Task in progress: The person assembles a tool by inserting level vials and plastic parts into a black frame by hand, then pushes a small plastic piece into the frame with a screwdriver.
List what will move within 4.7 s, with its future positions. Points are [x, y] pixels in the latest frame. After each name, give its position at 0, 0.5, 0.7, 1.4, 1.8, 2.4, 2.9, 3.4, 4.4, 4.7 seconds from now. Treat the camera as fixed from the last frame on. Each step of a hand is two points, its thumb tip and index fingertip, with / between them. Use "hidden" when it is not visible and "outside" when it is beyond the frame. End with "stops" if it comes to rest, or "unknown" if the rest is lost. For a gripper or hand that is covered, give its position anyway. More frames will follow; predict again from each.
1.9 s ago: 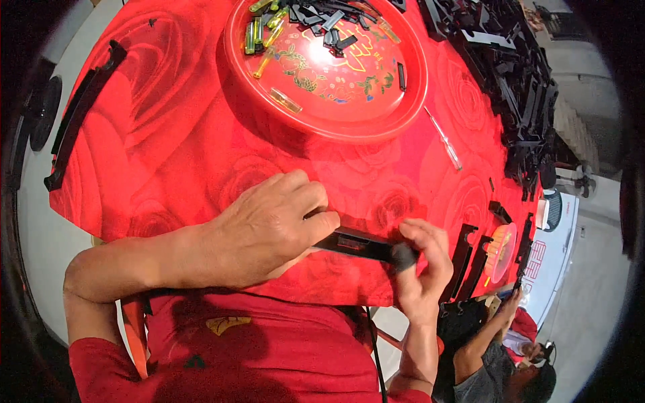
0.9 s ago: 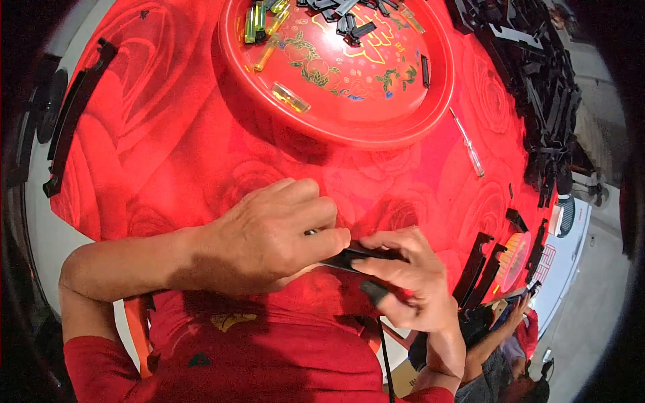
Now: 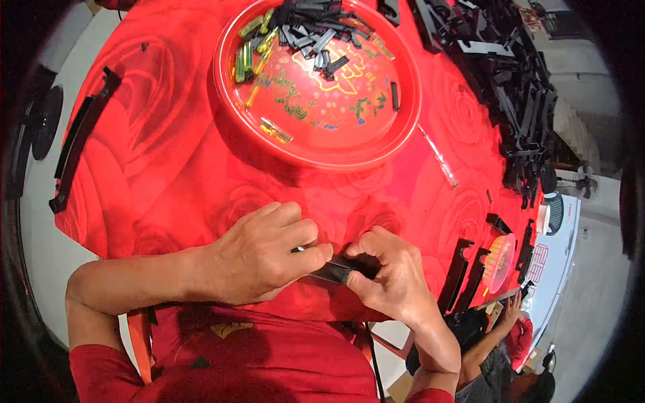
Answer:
long black plastic frame: [324, 268] [326, 269] [327, 268] [311, 263] [311, 263] [334, 276] [344, 280] [345, 274] stops
small black plastic strip: [395, 96] [395, 96] [395, 96] [383, 179] [358, 234] [359, 288] [367, 294] [362, 288] stops
left hand: [305, 269]/[331, 253] [303, 271]/[319, 253] [304, 273]/[326, 252] [316, 232]/[326, 187] [326, 253]/[325, 232] [311, 292]/[334, 261] [319, 279]/[332, 263] [330, 274]/[333, 261] [337, 272]/[341, 261] [336, 271]/[340, 260]
right hand: [350, 273]/[356, 256] [416, 208]/[413, 195] [414, 113]/[415, 100] [400, 197]/[394, 186] [374, 252]/[369, 234] [375, 299]/[373, 283] [378, 307]/[386, 294] [377, 306]/[382, 289] [378, 293]/[397, 285] [382, 292]/[398, 293]

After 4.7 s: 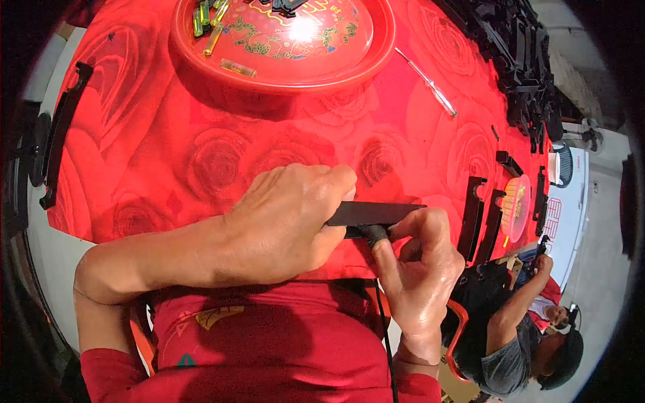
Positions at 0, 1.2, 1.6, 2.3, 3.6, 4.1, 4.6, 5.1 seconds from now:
long black plastic frame: [343, 216] [342, 213] [342, 212] [342, 212] [352, 202] stops
small black plastic strip: [357, 231] [357, 228] [357, 226] [355, 222] [370, 209] [368, 207] [362, 208] [357, 217]
left hand: [329, 218]/[331, 203] [321, 215]/[328, 196] [320, 215]/[327, 196] [312, 217]/[315, 198] [321, 234]/[337, 218] [325, 228]/[342, 215] [326, 235]/[338, 214] [323, 243]/[335, 223]
right hand: [388, 238]/[405, 235] [384, 232]/[404, 222] [386, 232]/[406, 224] [382, 232]/[398, 220] [396, 215]/[405, 192] [397, 219]/[396, 207] [385, 213]/[384, 203] [382, 222]/[388, 211]

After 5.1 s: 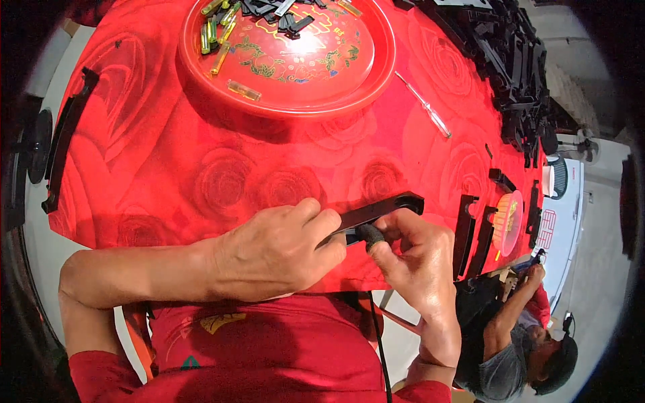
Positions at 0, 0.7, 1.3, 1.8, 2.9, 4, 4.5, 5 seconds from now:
long black plastic frame: [345, 223] [351, 226] [353, 229] [356, 229] [359, 234] [330, 227] [328, 235] [331, 233]
small black plastic strip: [353, 236] [366, 236] [369, 238] [371, 238] [377, 242] hidden hidden hidden
clear-handled screwdriver: [425, 105] [425, 105] [425, 105] [425, 105] [425, 105] [425, 106] [433, 211] [404, 241]
left hand: [319, 260]/[332, 241] [326, 255]/[345, 241] [327, 255]/[348, 243] [330, 257]/[348, 245] [336, 262]/[352, 248] [308, 250]/[337, 239] [303, 257]/[322, 249] [306, 256]/[322, 247]
right hand: [376, 241]/[382, 230] [386, 247]/[375, 232] [380, 248]/[375, 233] [402, 233]/[392, 206] [396, 238]/[388, 221] [437, 135]/[441, 105] [428, 215]/[439, 211] [402, 247]/[397, 243]

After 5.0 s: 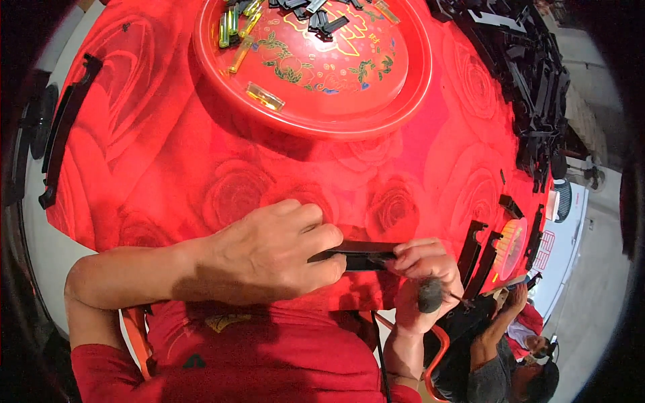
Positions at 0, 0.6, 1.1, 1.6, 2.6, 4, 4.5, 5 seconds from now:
long black plastic frame: [343, 253] [343, 254] [346, 255] [338, 259] [325, 257] [337, 253] [329, 261] [329, 263]
clear-handled screwdriver: [418, 276] [421, 275] [420, 273] [416, 300] [372, 289] [418, 273] [415, 298] [362, 286]
left hand: [314, 273]/[332, 267] [316, 276]/[334, 270] [321, 277]/[335, 271] [315, 271]/[344, 244] [308, 265]/[331, 239] [319, 274]/[330, 274] [309, 274]/[342, 248] [303, 267]/[329, 243]
right hand: [414, 278]/[408, 271] [489, 275]/[439, 295] [489, 278]/[434, 298] [492, 300]/[432, 310] [442, 280]/[399, 300] [476, 285]/[431, 304] [487, 306]/[432, 310] [412, 308]/[400, 311]

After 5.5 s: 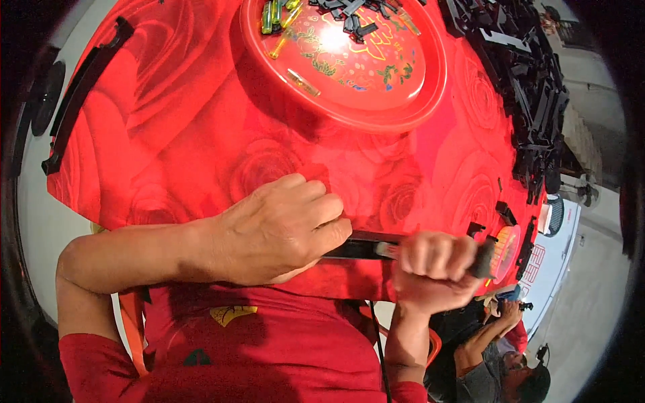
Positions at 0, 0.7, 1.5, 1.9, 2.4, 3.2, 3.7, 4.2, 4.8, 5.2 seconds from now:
long black plastic frame: [341, 248] [346, 243] [345, 235] [342, 256] [338, 259] [366, 235] [377, 250] [373, 251] [349, 253] [353, 254]
clear-handled screwdriver: [431, 258] [431, 262] [431, 263] [478, 165] [449, 144] hidden hidden [458, 304] [427, 278] [423, 276]
left hand: [310, 256]/[346, 227] [324, 260]/[352, 262] [321, 253]/[352, 255] [312, 290]/[345, 269] [302, 285]/[316, 272] [338, 218]/[352, 216] [366, 271]/[390, 197] [358, 247]/[374, 237] [328, 274]/[350, 260] [328, 278]/[355, 263]
right hand: [494, 259]/[450, 279] [488, 278]/[443, 289] [475, 257]/[435, 277] [474, 151]/[469, 157] [450, 147]/[452, 138] [383, 262]/[385, 251] [369, 271]/[368, 279] [497, 299]/[461, 296] [481, 283]/[422, 292] [479, 282]/[419, 296]

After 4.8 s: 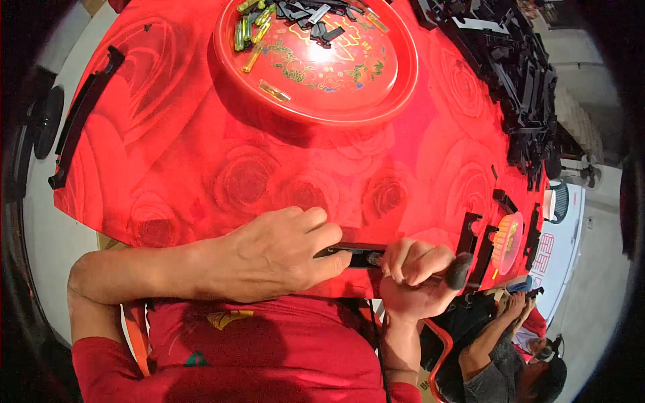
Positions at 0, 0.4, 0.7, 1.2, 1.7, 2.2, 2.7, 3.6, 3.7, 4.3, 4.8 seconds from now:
long black plastic frame: [338, 250] [342, 251] [348, 253] [351, 259] [357, 258] [330, 260] [325, 256] [359, 237] [364, 235] [359, 238] [356, 235]
clear-handled screwdriver: [413, 268] [410, 268] [411, 268] [412, 260] [411, 274] [377, 267] [380, 249] [418, 158] stops
left hand: [317, 272]/[339, 258] [318, 276]/[345, 260] [318, 278]/[344, 262] [322, 282]/[338, 268] [321, 264]/[348, 237] [306, 266]/[328, 241] [305, 261]/[328, 239] [345, 200]/[378, 178] [353, 214]/[379, 172] [332, 297]/[362, 261] [337, 299]/[346, 247]
right hand: [475, 270]/[413, 285] [473, 269]/[411, 289] [459, 270]/[407, 289] [447, 266]/[403, 290] [481, 271]/[417, 297] [373, 279]/[376, 290] [422, 228]/[373, 268] [365, 270]/[367, 259] [360, 275]/[364, 269] [368, 252]/[374, 216] [356, 257]/[365, 229]

